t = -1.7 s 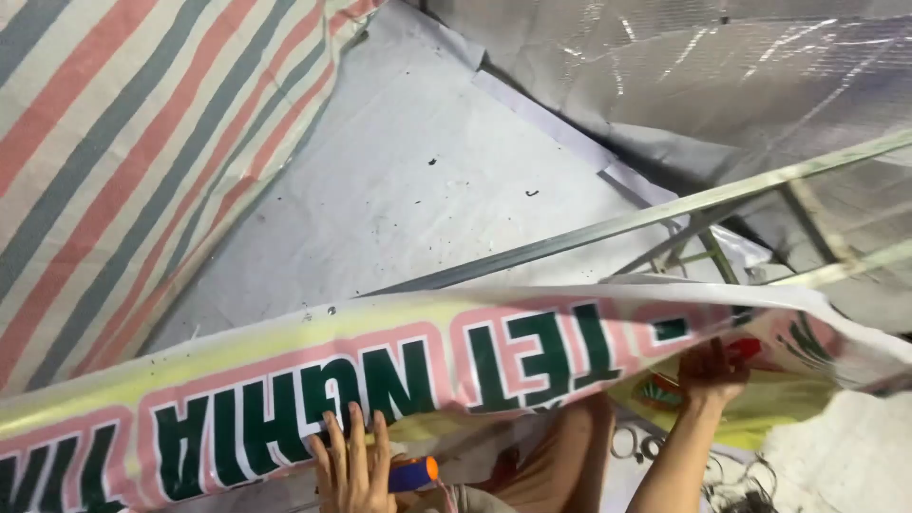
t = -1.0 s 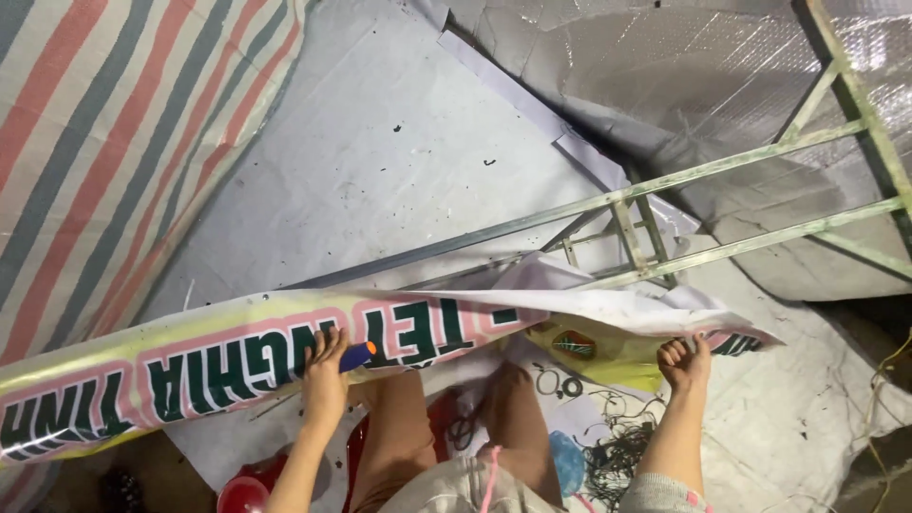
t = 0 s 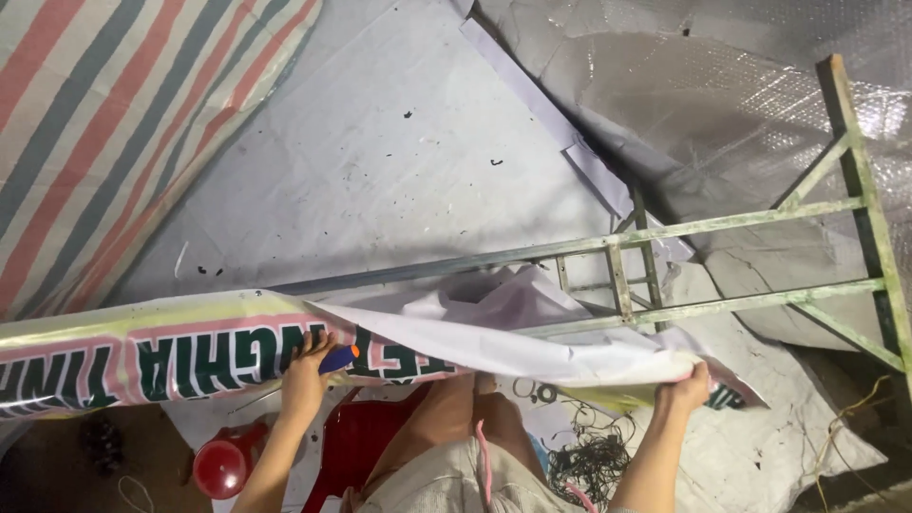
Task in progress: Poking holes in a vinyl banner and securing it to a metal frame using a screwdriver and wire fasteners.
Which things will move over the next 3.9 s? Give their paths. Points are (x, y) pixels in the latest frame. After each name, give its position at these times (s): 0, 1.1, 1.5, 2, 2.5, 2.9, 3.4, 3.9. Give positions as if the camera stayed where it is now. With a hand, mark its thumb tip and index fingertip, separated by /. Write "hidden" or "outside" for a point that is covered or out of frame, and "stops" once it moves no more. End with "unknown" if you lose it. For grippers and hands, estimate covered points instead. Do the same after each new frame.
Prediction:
printed vinyl banner: (370, 349) (428, 352) (483, 348) (522, 350) (528, 371) (562, 362) (616, 407) (614, 354)
blue and orange screwdriver: (322, 365) (537, 316) (553, 300) (593, 366) (607, 419) (594, 412) (581, 361) (608, 338)
left hand: (334, 372)/(337, 340) (532, 325)/(562, 283) (551, 316)/(561, 288) (591, 372)/(608, 347) (610, 422)/(628, 399) (582, 402)/(606, 403) (583, 362)/(601, 357) (597, 343)/(605, 296)
right hand: (701, 368)/(699, 363) (759, 302)/(748, 317) (834, 343)/(811, 361) (847, 309)/(829, 323) (810, 286)/(803, 295) (861, 310)/(858, 320) unknown

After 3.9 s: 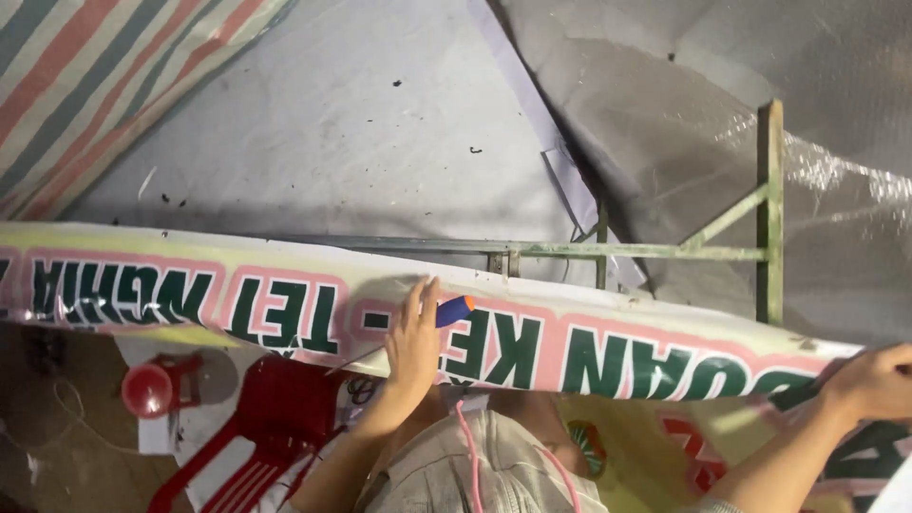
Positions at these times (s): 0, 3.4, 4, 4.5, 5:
printed vinyl banner: (456, 339) (396, 387) (307, 373) (309, 323) (366, 336)
blue and orange screwdriver: (430, 319) (251, 418) (48, 409) (392, 350) (412, 429)
left hand: (424, 323)/(433, 279) (261, 428)/(271, 417) (64, 417)/(51, 415) (403, 364)/(401, 329) (427, 435)/(429, 419)

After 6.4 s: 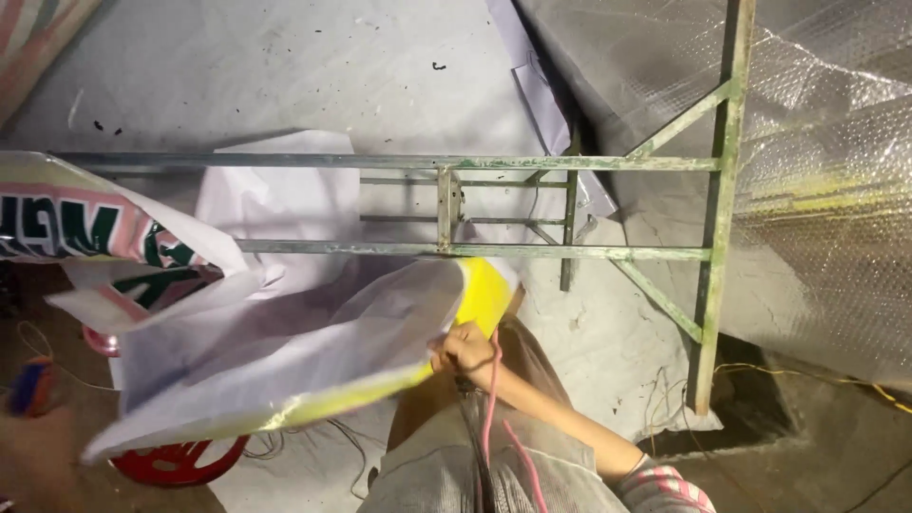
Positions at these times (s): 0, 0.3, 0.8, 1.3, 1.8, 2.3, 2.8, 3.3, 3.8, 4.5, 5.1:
printed vinyl banner: (278, 313) (273, 303) (299, 285) (278, 325) (278, 322) (270, 314) (326, 251) (373, 221) (374, 214) (353, 236) (359, 236)
blue and orange screwdriver: (280, 335) (416, 307) (463, 332) (431, 340) (318, 423) (151, 277) (275, 207) (311, 202) (310, 196) (330, 210) (352, 201)
right hand: (437, 353)/(438, 368) (420, 342)/(420, 365) (560, 294)/(561, 267) (558, 267)/(567, 264) (629, 242)/(632, 233) (571, 325)/(573, 328) (642, 247)/(640, 258) (645, 224)/(641, 242) (644, 227)/(643, 242) (644, 207)/(648, 220) (646, 212)/(646, 225)

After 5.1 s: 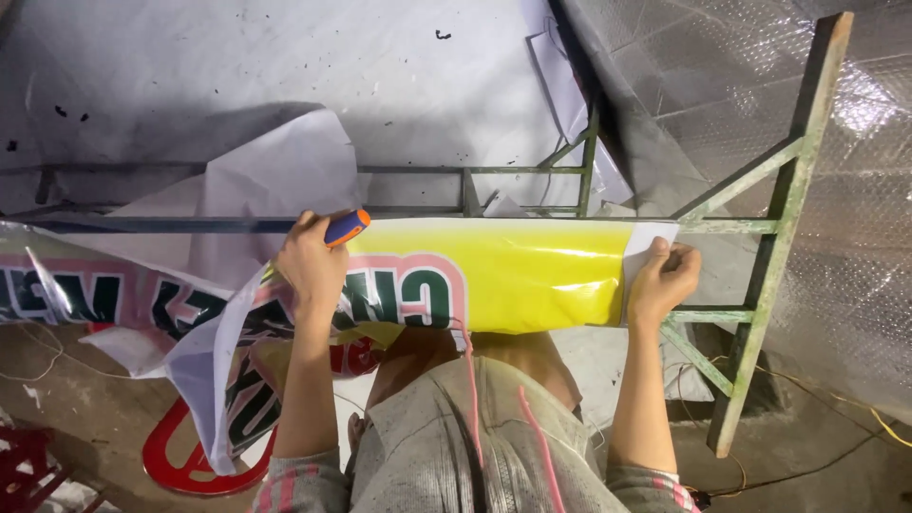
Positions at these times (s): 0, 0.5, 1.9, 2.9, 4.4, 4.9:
printed vinyl banner: (342, 285) (343, 280) (282, 269) (300, 289) (305, 285) (310, 272)
blue and orange screwdriver: (328, 239) (327, 236) (321, 291) (374, 242) (424, 232) (417, 217)
left hand: (336, 238)/(344, 222) (349, 241)/(339, 230) (344, 255)/(338, 278) (376, 238)/(386, 218) (472, 232)/(440, 220) (465, 225)/(425, 223)
right hand: (669, 236)/(667, 251) (676, 234)/(665, 248) (689, 248)/(679, 260) (690, 244)/(683, 255) (696, 241)/(688, 264) (723, 272)/(721, 252)

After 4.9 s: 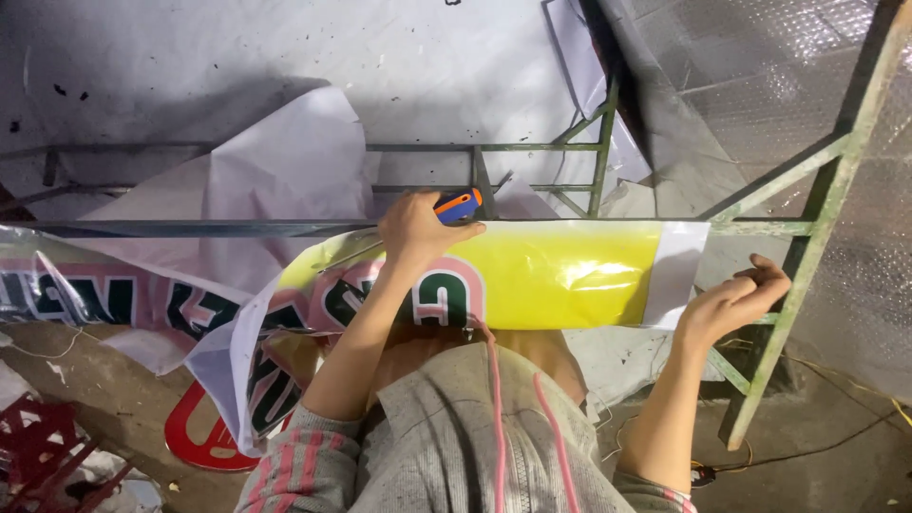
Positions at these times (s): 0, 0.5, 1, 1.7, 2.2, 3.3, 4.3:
printed vinyl banner: (321, 278) (298, 285) (273, 295) (272, 302) (276, 301) (277, 300) (303, 268)
blue and orange screwdriver: (430, 219) (425, 213) (422, 212) (424, 215) (436, 214) (436, 214) (427, 238)
left hand: (480, 228)/(439, 226) (472, 230)/(440, 223) (462, 231)/(438, 225) (456, 231)/(441, 209) (445, 222)/(438, 194) (460, 218)/(442, 197) (442, 217)/(454, 221)
right hand: (748, 282)/(748, 261) (570, 252)/(570, 249) (478, 244)/(479, 241) (477, 237)/(468, 235) (467, 230)/(469, 232) (493, 230)/(487, 232) (494, 234)/(494, 231)

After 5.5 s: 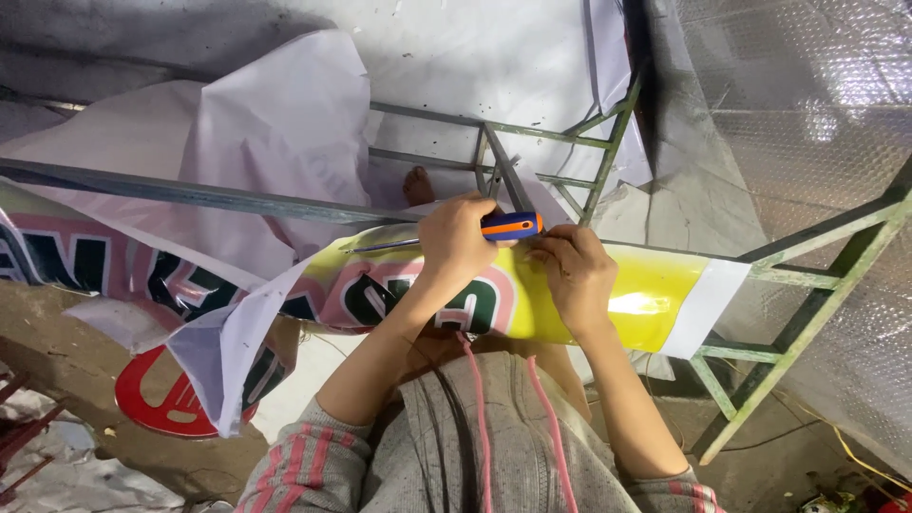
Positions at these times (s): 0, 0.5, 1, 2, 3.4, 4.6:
printed vinyl banner: (321, 278) (310, 283) (306, 290) (308, 286) (311, 279) (292, 302)
blue and orange screwdriver: (477, 231) (478, 233) (482, 230) (487, 228) (488, 220) (626, 243)
left hand: (493, 242)/(498, 227) (500, 238)/(499, 227) (497, 233)/(495, 226) (490, 233)/(499, 223) (507, 233)/(502, 223) (528, 245)/(493, 165)
right hand: (536, 240)/(539, 242) (534, 241)/(539, 246) (530, 236)/(537, 244) (539, 238)/(536, 244) (553, 246)/(548, 238) (654, 260)/(673, 242)

